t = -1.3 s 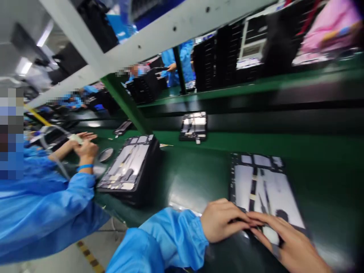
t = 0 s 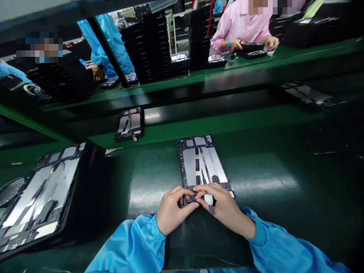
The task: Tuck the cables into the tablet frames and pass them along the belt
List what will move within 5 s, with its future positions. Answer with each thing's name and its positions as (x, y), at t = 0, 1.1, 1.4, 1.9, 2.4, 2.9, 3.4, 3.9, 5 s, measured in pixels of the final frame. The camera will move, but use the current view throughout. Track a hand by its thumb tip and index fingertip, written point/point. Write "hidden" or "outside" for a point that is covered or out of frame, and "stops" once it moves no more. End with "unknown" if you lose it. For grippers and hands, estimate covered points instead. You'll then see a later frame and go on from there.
black tweezers with white tape: (209, 200) (208, 202) (226, 198) (224, 208) (229, 205) (226, 205) (239, 195) (231, 202) (206, 176)
left hand: (196, 202)/(195, 196) (184, 208)/(193, 200) (186, 205)/(195, 198) (186, 206)/(195, 198) (184, 207)/(193, 200) (184, 209)/(193, 202) (207, 237)/(212, 227) (210, 233)/(217, 226) (187, 206)/(191, 202)
right hand: (199, 196)/(192, 191) (202, 196)/(191, 189) (212, 194)/(201, 185) (210, 203)/(204, 202) (214, 200)/(210, 198) (210, 201)/(208, 200) (222, 197)/(220, 201) (217, 205)/(221, 209) (193, 182)/(199, 185)

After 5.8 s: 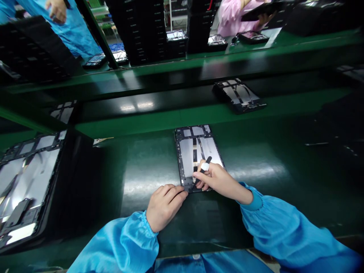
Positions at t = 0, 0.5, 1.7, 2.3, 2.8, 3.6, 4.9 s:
black tweezers with white tape: (204, 168) (204, 168) (220, 173) (221, 174) (221, 174) (235, 162) (231, 168)
left hand: (183, 197)/(187, 193) (182, 198)/(189, 192) (181, 197)/(190, 191) (182, 197)/(191, 191) (182, 197)/(194, 189) (187, 198)/(192, 190) (180, 183)/(179, 165)
right hand: (191, 174)/(196, 177) (191, 174)/(195, 176) (207, 175)/(211, 182) (208, 175)/(211, 181) (207, 175)/(212, 184) (226, 157)/(222, 162) (219, 174)/(219, 153)

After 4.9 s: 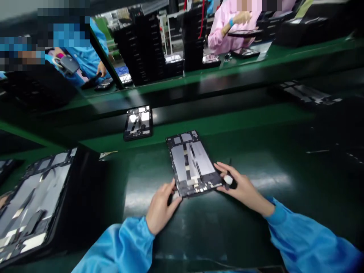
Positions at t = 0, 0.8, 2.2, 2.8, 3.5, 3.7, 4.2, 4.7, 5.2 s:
open tablet frame with flex cables: (192, 163) (192, 170) stops
black tweezers with white tape: (228, 179) (204, 212) (199, 211) (223, 212) (223, 204) (217, 211) (233, 204) (226, 208) (231, 205)
left hand: (179, 195)/(178, 176) (188, 211)/(188, 205) (177, 216)/(186, 208) (180, 213)/(188, 205) (179, 213)/(188, 206) (177, 215)/(186, 209) (183, 223)/(191, 213) (204, 239)/(214, 234) (205, 239)/(215, 235)
right hand: (217, 185)/(216, 163) (192, 203)/(187, 201) (195, 204)/(185, 199) (209, 207)/(196, 196) (209, 201)/(208, 203) (203, 209)/(197, 206) (212, 204)/(212, 205) (214, 213)/(218, 217) (217, 208)/(222, 215)

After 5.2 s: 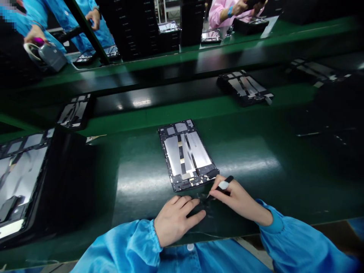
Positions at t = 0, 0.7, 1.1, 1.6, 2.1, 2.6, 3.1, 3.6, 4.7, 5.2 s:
open tablet frame with flex cables: (187, 155) (182, 153) (181, 153) (181, 153) (181, 153) (181, 152) (181, 151) (174, 144) (125, 102) (125, 102)
open tablet frame with flex cables: (244, 86) (244, 86) (244, 86) (244, 86) (244, 86) (244, 86) (244, 86) (244, 86) (194, 120) (189, 155)
black tweezers with white tape: (223, 185) (191, 162) (190, 163) (191, 163) (203, 166) (204, 164) (205, 164) (204, 143) (220, 136) (232, 176)
left hand: (196, 216)/(206, 212) (172, 197)/(177, 191) (172, 196)/(177, 191) (170, 197)/(180, 190) (170, 196)/(179, 188) (171, 195)/(183, 187) (178, 194)/(188, 184) (183, 179)/(184, 168) (177, 146)/(174, 135) (183, 196)/(182, 182)
right hand: (210, 188)/(214, 194) (178, 174)/(185, 173) (178, 174)/(184, 173) (178, 173)/(184, 174) (191, 171)/(194, 176) (191, 171)/(194, 174) (191, 169)/(195, 174) (196, 138)/(191, 140) (211, 140)/(212, 127) (216, 176)/(215, 162)

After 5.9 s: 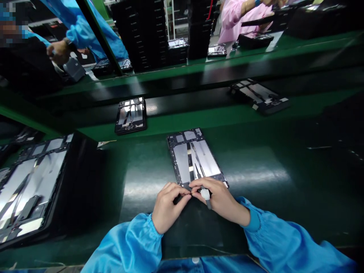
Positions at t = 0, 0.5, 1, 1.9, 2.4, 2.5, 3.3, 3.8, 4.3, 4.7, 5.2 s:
black tweezers with white tape: (205, 194) (204, 195) (203, 197) (219, 203) (227, 195) (223, 202) (227, 202) (228, 202) (200, 169) stops
left hand: (190, 195)/(189, 194) (189, 197)/(190, 198) (181, 203)/(189, 196) (182, 202)/(190, 195) (180, 204)/(190, 196) (180, 204)/(189, 198) (200, 229)/(210, 222) (203, 229)/(214, 225) (181, 206)/(186, 200) stops
right hand: (194, 191)/(188, 187) (195, 194)/(188, 189) (196, 193)/(187, 189) (206, 198)/(201, 198) (212, 192)/(207, 192) (209, 198)/(202, 195) (214, 207)/(218, 210) (216, 204)/(219, 211) (187, 180)/(193, 180) stops

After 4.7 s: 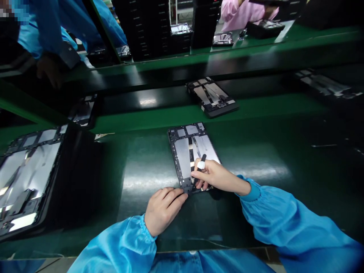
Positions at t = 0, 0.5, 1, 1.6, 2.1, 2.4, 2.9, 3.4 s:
open tablet frame with flex cables: (193, 156) (193, 157) (194, 157) (194, 156) (194, 156) (194, 156) (178, 160) (130, 113)
black tweezers with white tape: (201, 165) (200, 165) (217, 165) (218, 170) (218, 170) (229, 166) (212, 160) (199, 119)
left hand: (182, 200)/(187, 195) (182, 200)/(187, 195) (180, 199)/(190, 193) (181, 198)/(192, 192) (187, 199)/(193, 191) (187, 199)/(195, 190) (161, 185)/(153, 165) (117, 127)/(112, 124)
right hand: (188, 175)/(193, 175) (189, 175)/(193, 176) (202, 169)/(207, 173) (204, 174)/(208, 179) (204, 175)/(208, 179) (214, 164)/(218, 170) (203, 156)/(198, 160) (196, 115)/(195, 110)

